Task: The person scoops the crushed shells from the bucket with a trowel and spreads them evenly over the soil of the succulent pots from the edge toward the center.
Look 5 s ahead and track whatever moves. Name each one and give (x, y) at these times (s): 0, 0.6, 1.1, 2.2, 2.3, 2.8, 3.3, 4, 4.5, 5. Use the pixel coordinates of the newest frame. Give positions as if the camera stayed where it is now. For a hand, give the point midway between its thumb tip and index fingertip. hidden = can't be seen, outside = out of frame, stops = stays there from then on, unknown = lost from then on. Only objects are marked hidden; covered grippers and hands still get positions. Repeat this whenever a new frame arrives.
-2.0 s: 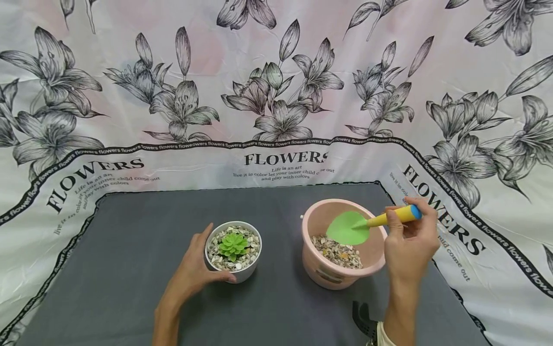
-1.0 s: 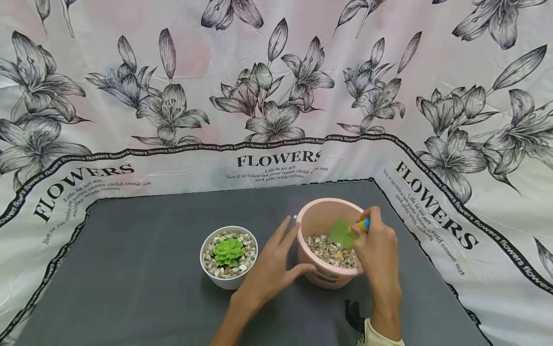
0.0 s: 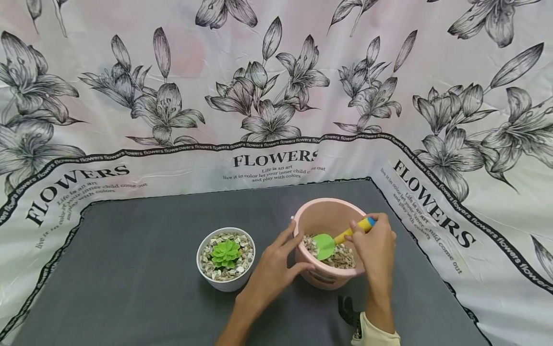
green trowel with yellow and blue handle: (339, 239) (352, 234) (361, 232) (283, 228) (272, 231) (240, 237) (235, 235) (238, 232) (236, 225) (257, 221)
left hand: (313, 247) (310, 245) (308, 245) (225, 239) (218, 242) (218, 253) (217, 262) (218, 263) (219, 259) (219, 264)
right hand: (362, 219) (382, 216) (396, 217) (317, 210) (304, 212) (259, 217) (250, 216) (252, 212) (244, 212) (276, 206)

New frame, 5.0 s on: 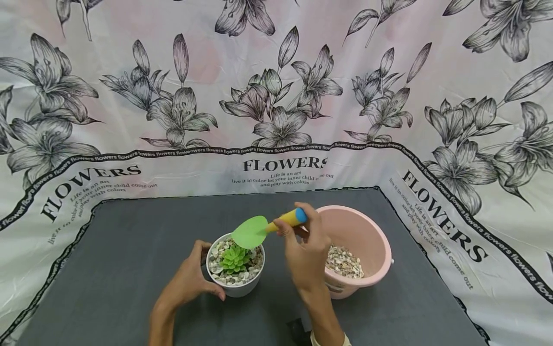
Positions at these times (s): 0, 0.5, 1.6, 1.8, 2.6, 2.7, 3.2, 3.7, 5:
green trowel with yellow and blue handle: (270, 227) (355, 222) (362, 245) (354, 248) (349, 251) (352, 251) (368, 244) (365, 239) (270, 238)
left hand: (228, 268) (232, 271) (327, 254) (326, 254) (325, 255) (324, 255) (323, 253) (314, 249) (235, 258)
right hand: (290, 212) (392, 209) (369, 239) (368, 239) (376, 234) (382, 233) (408, 233) (408, 227) (297, 220)

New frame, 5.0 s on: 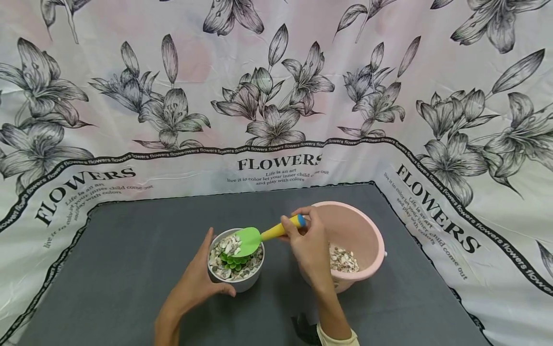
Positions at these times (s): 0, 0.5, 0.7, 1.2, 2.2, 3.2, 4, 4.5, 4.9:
green trowel with yellow and blue handle: (264, 235) (252, 236) (255, 231) (255, 230) (356, 214) (343, 233) (360, 235) (363, 229) (321, 226)
left hand: (231, 256) (229, 261) (229, 264) (231, 262) (235, 260) (315, 239) (313, 244) (293, 240) (249, 239)
right hand: (290, 217) (267, 217) (268, 217) (266, 219) (387, 207) (359, 222) (394, 226) (407, 220) (362, 214)

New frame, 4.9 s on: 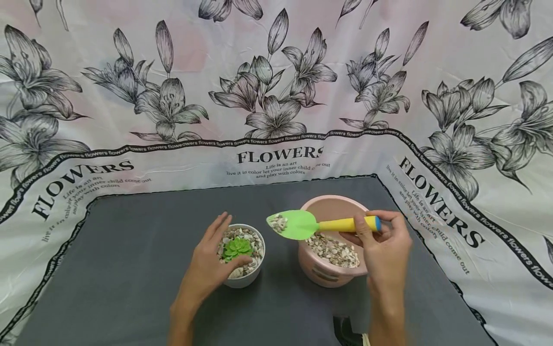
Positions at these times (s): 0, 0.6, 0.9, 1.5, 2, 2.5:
green trowel with yellow and blue handle: (321, 226) (261, 231) (255, 230) (302, 214) (335, 240) (342, 240)
left hand: (247, 236) (228, 253) (234, 258) stops
right hand: (364, 214) (285, 214) (274, 215) (334, 201) (347, 219) (355, 216)

